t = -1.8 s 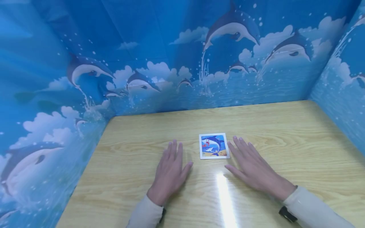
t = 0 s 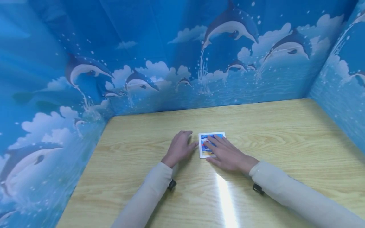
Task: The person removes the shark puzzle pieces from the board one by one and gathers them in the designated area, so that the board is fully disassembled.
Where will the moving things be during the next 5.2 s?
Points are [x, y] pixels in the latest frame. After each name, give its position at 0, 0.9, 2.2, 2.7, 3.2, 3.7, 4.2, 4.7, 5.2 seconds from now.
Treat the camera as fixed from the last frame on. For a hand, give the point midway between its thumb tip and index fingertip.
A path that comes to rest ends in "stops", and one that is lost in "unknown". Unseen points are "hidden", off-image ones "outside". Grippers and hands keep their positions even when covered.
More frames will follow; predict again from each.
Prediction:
left hand: [195, 137] [201, 138] [202, 139] [202, 139] [202, 139] [203, 139] [202, 136] [202, 135] [196, 134]

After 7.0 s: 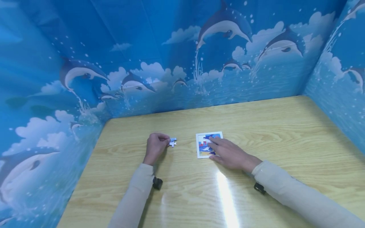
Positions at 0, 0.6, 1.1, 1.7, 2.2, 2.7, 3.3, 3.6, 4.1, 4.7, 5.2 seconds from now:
red and blue shark mouth puzzle piece: [203, 145] [203, 145] [203, 145] [203, 145] [203, 145] [204, 146] [203, 145] [203, 145] [204, 145] [203, 144] [194, 145]
left hand: [169, 140] [169, 139] [180, 138] [196, 142] [201, 144] [201, 144] [201, 144] [201, 144] [201, 143] [198, 140] [190, 141]

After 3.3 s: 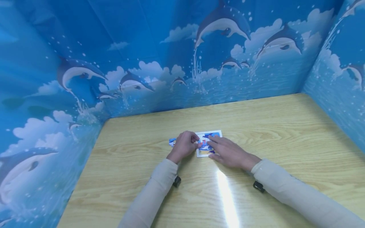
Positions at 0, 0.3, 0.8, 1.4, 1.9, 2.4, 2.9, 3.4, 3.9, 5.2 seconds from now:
red and blue shark mouth puzzle piece: [202, 144] [202, 144] [203, 144] [202, 143] [193, 144] [183, 146] [176, 149] [173, 150] stops
left hand: [200, 143] [200, 143] [200, 142] [197, 139] [189, 140] [178, 142] [171, 145] stops

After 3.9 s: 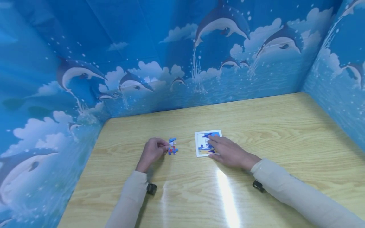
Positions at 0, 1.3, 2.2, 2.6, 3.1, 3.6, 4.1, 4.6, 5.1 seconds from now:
blue and sandy yellow corner puzzle piece: [202, 151] [202, 151] [202, 151] [202, 151] [204, 150] [203, 151] [203, 150] [202, 150] [192, 151]
left hand: [168, 147] [169, 145] [191, 146] [199, 149] [200, 150] [200, 150] [200, 149] [199, 148] [188, 149]

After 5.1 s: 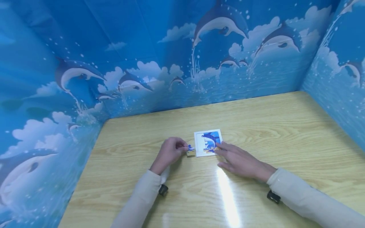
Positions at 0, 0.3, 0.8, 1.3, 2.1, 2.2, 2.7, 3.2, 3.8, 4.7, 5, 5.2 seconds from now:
blue and sandy yellow corner puzzle piece: [191, 151] [183, 152] [175, 154] [172, 158] stops
left hand: [187, 149] [180, 150] [172, 153] [168, 156] [168, 157] [169, 157] [169, 156] [175, 152] [187, 144] [200, 138] stops

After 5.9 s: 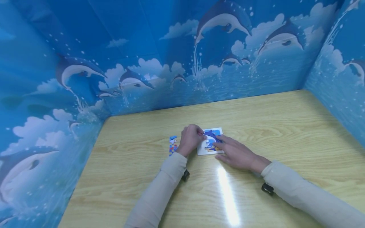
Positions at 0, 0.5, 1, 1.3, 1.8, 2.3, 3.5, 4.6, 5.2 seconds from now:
dark blue shark back puzzle piece: [209, 134] [209, 133] [207, 133] [201, 133] [192, 134] [185, 135] [183, 138] [184, 138] [187, 139]
left hand: [204, 136] [204, 135] [201, 134] [196, 133] [187, 135] [180, 135] [178, 138] [179, 136] [186, 134]

